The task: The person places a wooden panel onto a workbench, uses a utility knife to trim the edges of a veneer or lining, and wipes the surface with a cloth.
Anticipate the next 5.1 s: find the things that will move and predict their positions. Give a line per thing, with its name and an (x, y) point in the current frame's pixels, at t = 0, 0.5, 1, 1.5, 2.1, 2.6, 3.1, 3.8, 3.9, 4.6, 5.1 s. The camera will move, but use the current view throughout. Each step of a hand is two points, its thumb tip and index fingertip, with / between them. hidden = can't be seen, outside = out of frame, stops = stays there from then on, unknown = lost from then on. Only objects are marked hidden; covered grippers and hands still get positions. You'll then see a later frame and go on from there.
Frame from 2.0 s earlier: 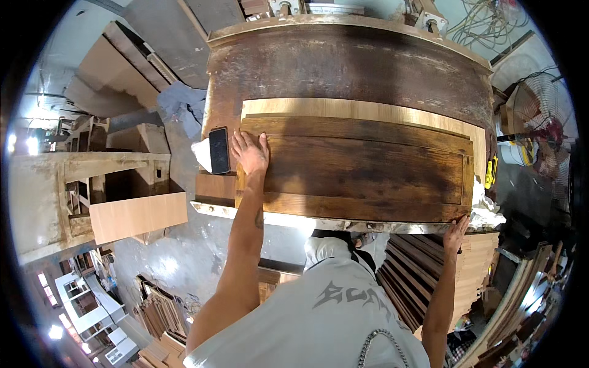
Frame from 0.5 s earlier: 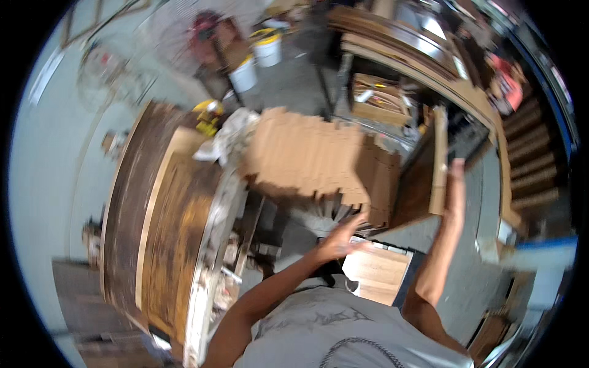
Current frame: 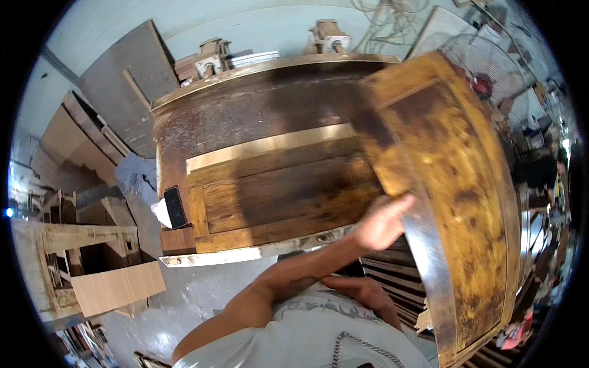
dark rustic wooden door panel: (456, 189) (306, 105) (309, 120) (348, 128) (315, 127) (289, 110) (287, 110) (277, 114) (280, 111) (284, 118) (290, 117)
left hand: (402, 201)/(417, 203) (241, 145)/(246, 139) (263, 97)/(248, 54) (303, 105)/(289, 73) (272, 182)/(265, 149) (255, 143)/(249, 123) (211, 121)/(201, 117) (210, 131)/(198, 129) (211, 130)/(199, 128) (207, 136)/(195, 132) (203, 130)/(191, 129)
right hand: (358, 281)/(339, 272) (351, 142)/(343, 139) (336, 162)/(335, 167) (331, 195)/(330, 184) (332, 154)/(327, 152) (310, 121)/(303, 131) (374, 104)/(377, 96) (376, 106)/(381, 98) (378, 106)/(382, 98) (376, 107)/(381, 101) (374, 99)/(380, 101)

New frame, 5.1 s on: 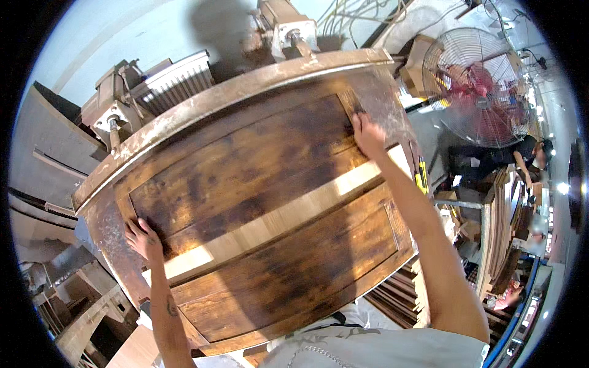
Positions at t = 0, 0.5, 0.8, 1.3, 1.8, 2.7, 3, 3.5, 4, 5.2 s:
dark rustic wooden door panel: (247, 170) (260, 150) (305, 262) (286, 265) (276, 274) (269, 275) (269, 275) (269, 275) (269, 275) (291, 265)
left hand: (141, 216)/(127, 215) (85, 218)/(101, 207) (104, 328)/(122, 306) (169, 329)/(174, 320) (193, 338)/(191, 330) (178, 316)/(165, 313) (176, 315)/(162, 313) (174, 314)/(161, 312) unknown
right hand: (360, 117)/(366, 115) (389, 87)/(393, 89) (469, 187)/(436, 183) (408, 223)/(410, 211) (431, 212)/(421, 206) (426, 212)/(427, 205) (417, 212)/(418, 207) (416, 216)/(420, 210) (418, 217)/(421, 211) (423, 219)/(416, 210)

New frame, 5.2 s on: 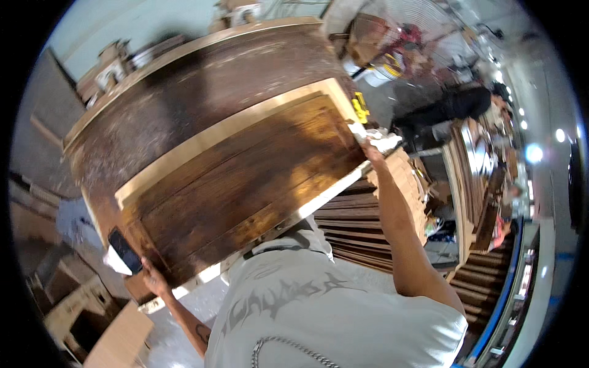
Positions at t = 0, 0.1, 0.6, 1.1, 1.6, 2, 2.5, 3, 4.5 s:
dark rustic wooden door panel: (247, 184) (247, 184) (261, 172) (251, 172) stops
dark rustic wooden door panel: hidden hidden hidden hidden hidden hidden hidden (405, 259) (199, 99)
left hand: (147, 258)/(148, 259) (139, 262)/(139, 260) (156, 262)/(144, 260) (164, 285)/(153, 276) (173, 267)/(160, 260) (293, 241)/(287, 239) (279, 250)/(272, 255) (385, 266)/(386, 257) (177, 146)/(183, 146)
right hand: (370, 142)/(363, 140) (366, 140)/(357, 143) (344, 164)/(350, 149) (357, 157)/(359, 145) (360, 144)/(362, 142) (364, 204)/(363, 208) (413, 254)/(408, 257) (415, 255)/(403, 255) (281, 96)/(272, 98)

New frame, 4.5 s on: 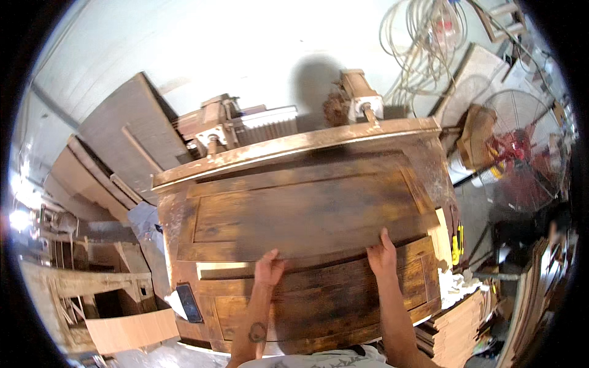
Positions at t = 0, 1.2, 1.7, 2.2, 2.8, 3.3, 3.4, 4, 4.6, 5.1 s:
dark rustic wooden door panel: (304, 210) (291, 208) (290, 206) (293, 203) (309, 206) (309, 204) (310, 202) (307, 205) (303, 202) (321, 201)
left hand: (272, 250)/(277, 251) (214, 226)/(198, 224) (214, 224)/(198, 222) (212, 226)/(196, 223) (207, 228)/(192, 225) (207, 228)/(193, 224) (208, 227)/(194, 223) (207, 230)/(195, 223) (206, 229)/(195, 224) (207, 220)/(192, 221)
right hand: (386, 231)/(377, 225) (406, 186)/(414, 177) (405, 186)/(414, 177) (404, 188)/(413, 179) (400, 190)/(411, 180) (398, 189)/(409, 180) (399, 189)/(410, 180) (391, 169)/(398, 159) (396, 171)/(394, 159) (424, 187)/(422, 181)

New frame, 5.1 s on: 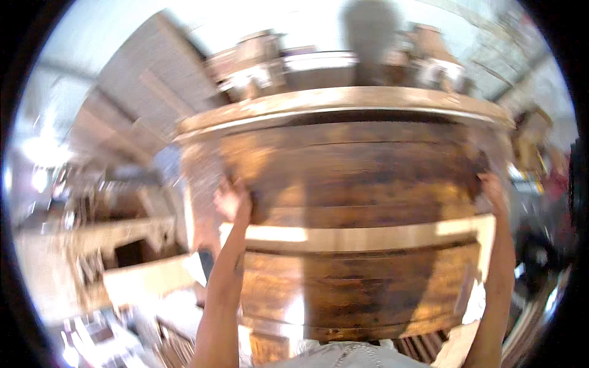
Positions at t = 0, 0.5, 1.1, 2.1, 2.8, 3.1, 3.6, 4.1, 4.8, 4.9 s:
dark rustic wooden door panel: (357, 175) (331, 171) (344, 305) (343, 283) (346, 293) stops
dark rustic wooden door panel: hidden hidden hidden hidden hidden hidden hidden (439, 367) outside (453, 362)
left hand: (219, 193)/(202, 193) (190, 160)/(186, 164) (191, 325)/(192, 307) (225, 304)/(225, 306) (320, 323)/(316, 317) (397, 352)/(391, 348) (360, 332)/(357, 327) (422, 359)/(419, 353) outside (442, 366)/(458, 354)
right hand: (463, 172)/(461, 165) (469, 139)/(475, 137) (498, 273)/(493, 259) (466, 259)/(471, 264) (398, 314)/(408, 307) (362, 347)/(362, 344) (411, 366)/(408, 363) outside/(452, 365) unknown

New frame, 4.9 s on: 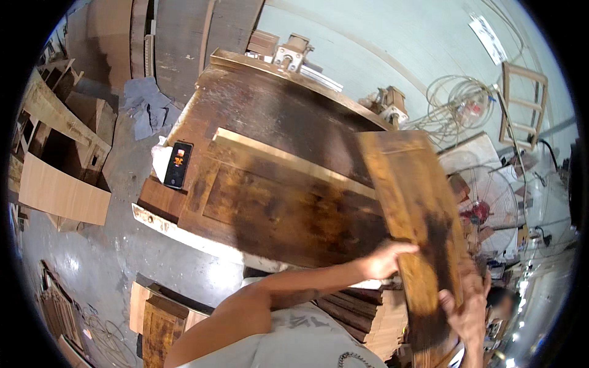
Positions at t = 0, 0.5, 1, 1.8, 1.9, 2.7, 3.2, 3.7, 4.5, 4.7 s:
dark rustic wooden door panel: (425, 239) (324, 162) (322, 143) (315, 143) (319, 144) (332, 145) (326, 145) (338, 147) stops
left hand: (416, 250)/(423, 250) (316, 166)/(321, 171) (302, 139)/(305, 154) (253, 120)/(237, 108) (255, 118)/(239, 106) (244, 118)/(232, 106) (248, 118)/(235, 106) (244, 116)/(232, 105) stops
right hand: (445, 296)/(468, 264) (422, 224)/(431, 229) (401, 170)/(408, 179) (394, 186)/(402, 186) (394, 189)/(402, 189) (392, 181)/(401, 180) (392, 186)/(401, 185) (390, 181)/(400, 181) stops

